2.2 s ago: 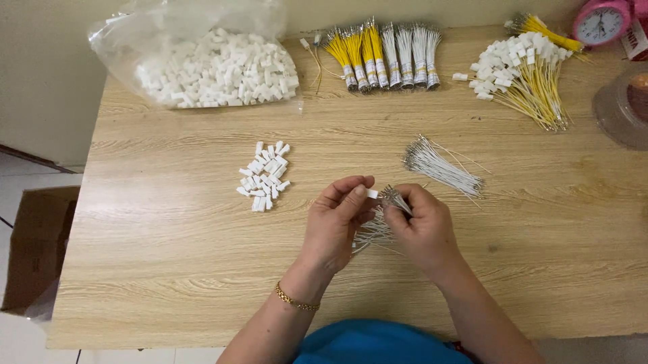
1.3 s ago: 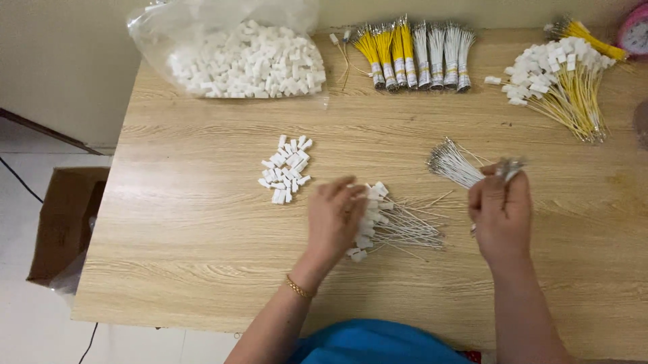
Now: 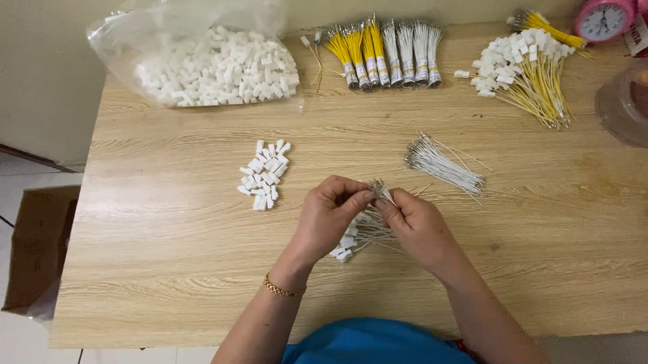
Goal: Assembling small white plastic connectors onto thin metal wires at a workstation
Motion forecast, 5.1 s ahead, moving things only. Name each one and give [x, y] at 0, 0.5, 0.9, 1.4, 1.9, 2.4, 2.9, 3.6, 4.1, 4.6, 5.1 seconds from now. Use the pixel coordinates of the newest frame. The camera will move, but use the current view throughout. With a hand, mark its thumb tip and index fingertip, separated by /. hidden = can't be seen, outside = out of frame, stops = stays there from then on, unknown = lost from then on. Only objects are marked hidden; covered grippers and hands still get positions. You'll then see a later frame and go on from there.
handful of white wires: [385, 197] [395, 195] [400, 195] [401, 198] [395, 196] [391, 194] [435, 186] [355, 196] [334, 126] [371, 127] [386, 216]
pile of white wires with connectors: [362, 229] [362, 229] [362, 229] [362, 229] [362, 229] [362, 229] [362, 229] [338, 201] [318, 131] [323, 130] [323, 130]
small pile of white connectors: [264, 174] [264, 174] [264, 174] [264, 174] [264, 174] [264, 174] [264, 174] [264, 174] [264, 174] [269, 168] [238, 204]
left hand: [368, 193]/[368, 187] [369, 193]/[369, 189] [357, 195]/[363, 184] [354, 193]/[359, 185] [362, 196]/[365, 188] [364, 196]/[366, 189] [359, 221]/[359, 210] [356, 236]/[331, 189] [338, 160]/[311, 119] [297, 162]/[275, 129] [282, 192]/[276, 173]
right hand: [383, 196]/[380, 215] [378, 197]/[377, 198] [393, 200]/[393, 207] [393, 207]/[394, 212] [385, 202]/[387, 213] [383, 195]/[385, 205] [428, 190]/[427, 192] [349, 206]/[349, 189] [332, 135]/[332, 126] [363, 136]/[367, 132] [383, 226]/[378, 222]

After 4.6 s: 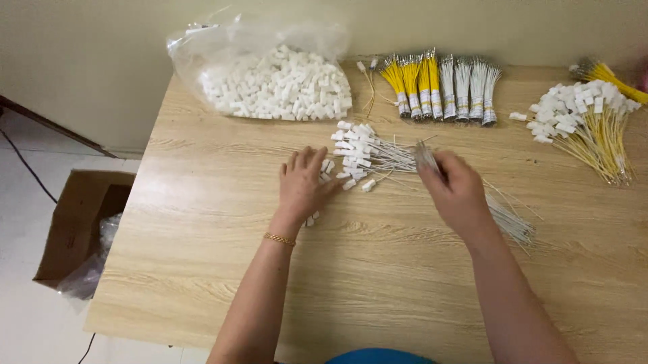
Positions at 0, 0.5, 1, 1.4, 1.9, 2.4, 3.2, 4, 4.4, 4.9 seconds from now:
handful of white wires: [429, 164] [431, 254] [423, 244] [406, 234] [431, 219] [467, 224] [437, 240] [422, 229] [420, 237] [419, 240]
small pile of white connectors: [317, 187] [285, 221] [288, 236] stops
single white wire: hidden hidden hidden hidden [406, 295] [388, 254] [430, 266] hidden hidden hidden
left hand: [343, 184]/[326, 149] [326, 212]/[323, 193] [338, 186]/[334, 170] [320, 203]/[320, 190] [393, 262]/[395, 240] [392, 263]/[397, 263] [331, 214]/[329, 207] [370, 221]/[372, 207] [370, 223]/[373, 209] [367, 224]/[371, 214]
right hand: [420, 171]/[424, 167] [427, 264]/[422, 258] [422, 251]/[411, 248] [403, 245]/[399, 245] [434, 195]/[421, 195] [465, 200]/[455, 203] [428, 226]/[421, 226] [404, 232]/[403, 233] [403, 233]/[401, 241] [400, 241]/[401, 240]

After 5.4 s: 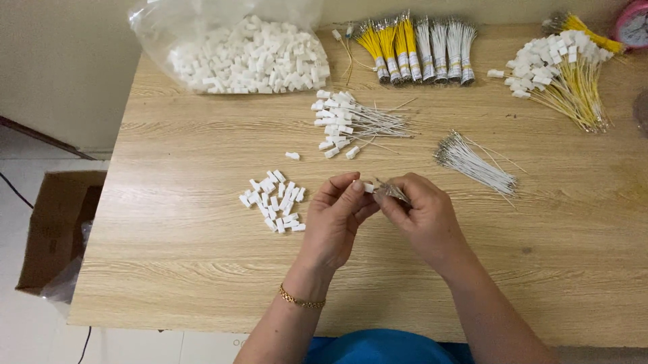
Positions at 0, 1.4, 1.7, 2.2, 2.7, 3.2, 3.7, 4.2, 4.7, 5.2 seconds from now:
handful of white wires: [395, 193] [421, 180] [408, 186] [404, 187] [400, 189] [401, 188] [392, 194] [396, 179] [435, 171] [404, 195]
white plastic connector: [368, 187] [346, 181] stops
white plastic connector: [292, 155] hidden hidden [361, 183] [361, 184] [366, 186] [367, 188] [362, 190] stops
left hand: [358, 185]/[356, 178] [293, 167]/[295, 161] [330, 172]/[332, 156] [354, 178]/[355, 173] [351, 177]/[355, 180] [355, 178]/[357, 187] [361, 176]/[360, 182] [372, 173]/[362, 173] [307, 193]/[298, 185] [319, 195]/[313, 191]
right hand: [379, 194]/[385, 190] [415, 171]/[405, 174] [397, 177]/[387, 179] [376, 189]/[380, 184] [383, 186]/[385, 187] [384, 187]/[388, 191] [381, 193]/[380, 190] [386, 177]/[381, 181] [421, 166]/[415, 177] [384, 192]/[386, 195]

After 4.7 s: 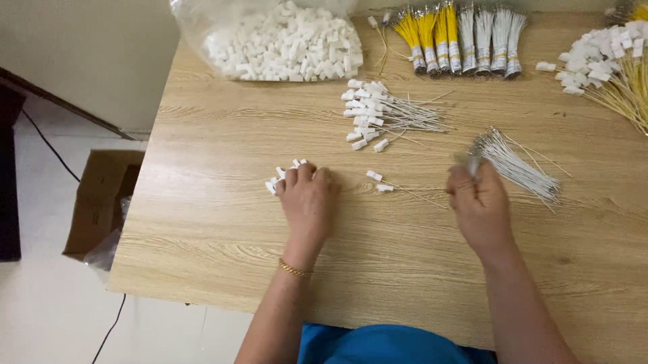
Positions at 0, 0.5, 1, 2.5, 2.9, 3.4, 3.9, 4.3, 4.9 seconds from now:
handful of white wires: [473, 170] [435, 193] [430, 188] [431, 187] [421, 188] [484, 169] [429, 186] [426, 192] [448, 192]
white plastic connector: hidden hidden hidden [401, 192] [401, 192] [379, 198] stops
left hand: [334, 184]/[325, 176] [346, 188]/[340, 183] [400, 186]/[405, 179] [393, 186]/[399, 184] [395, 188]/[398, 185] [342, 169]/[341, 154] [384, 190]/[387, 176] [399, 186]/[403, 182] [404, 191]/[407, 189]
right hand: [458, 164]/[449, 175] [415, 189]/[417, 193] [409, 191]/[412, 193] [418, 193]/[418, 200] [412, 190]/[418, 202] [479, 164]/[465, 166] [418, 188]/[419, 196] [416, 195]/[415, 202] [437, 179]/[430, 186]

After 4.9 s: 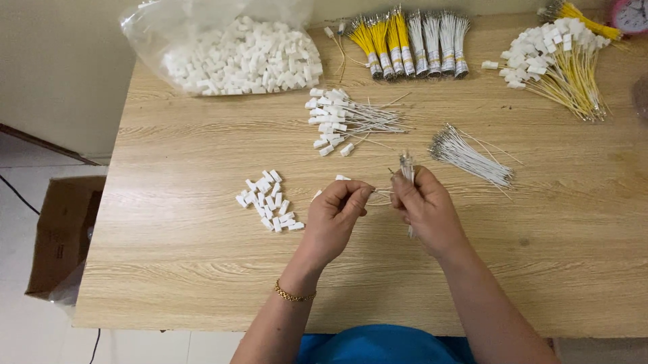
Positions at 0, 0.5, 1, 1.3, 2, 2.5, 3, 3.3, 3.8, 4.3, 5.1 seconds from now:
handful of white wires: [408, 187] [401, 187] [400, 189] [400, 190] [388, 189] [451, 163] [420, 172] [404, 184] [401, 191] [398, 196] [389, 198]
white plastic connector: hidden [362, 189] [364, 190] [362, 192] [369, 196] [366, 205] [363, 213] stops
white plastic connector: [317, 194] [317, 194] [317, 194] [317, 194] [317, 194] [317, 194] [317, 194] [333, 193] [363, 192] stops
left hand: [367, 190]/[371, 188] [361, 193]/[361, 181] [358, 192]/[360, 183] [356, 193]/[358, 184] [361, 194]/[364, 189] [364, 201]/[365, 193] [324, 197]/[316, 182] [324, 197]/[324, 182] [357, 191]/[355, 181] [356, 190]/[359, 181] [360, 192]/[361, 187]
right hand: [396, 176]/[391, 183] [385, 189]/[384, 195] [385, 197]/[393, 200] [387, 196]/[392, 197] [381, 196]/[385, 203] [438, 160]/[427, 165] [416, 172]/[410, 177] [391, 190]/[389, 191] [382, 199]/[384, 196] [381, 203]/[388, 201] [382, 205]/[387, 199]

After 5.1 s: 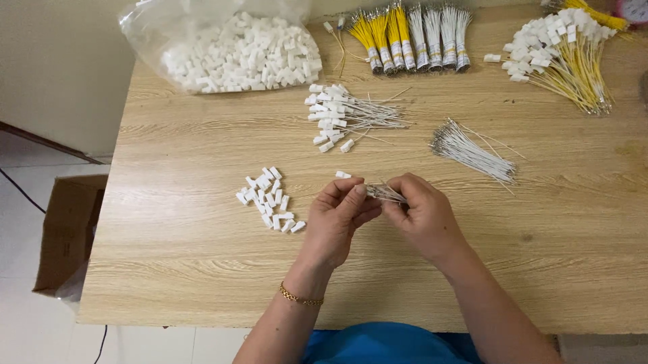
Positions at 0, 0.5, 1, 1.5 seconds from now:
handful of white wires: [389, 194] [405, 186] [468, 179] [417, 218]
white plastic connector: [363, 189] [355, 191] [348, 193] [348, 193]
left hand: [360, 188]/[361, 183] [367, 190]/[362, 182] [325, 209]/[324, 192] [301, 235]/[301, 232]
right hand: [382, 201]/[387, 196] [402, 183]/[393, 186] [458, 172]/[452, 163] [400, 215]/[403, 227]

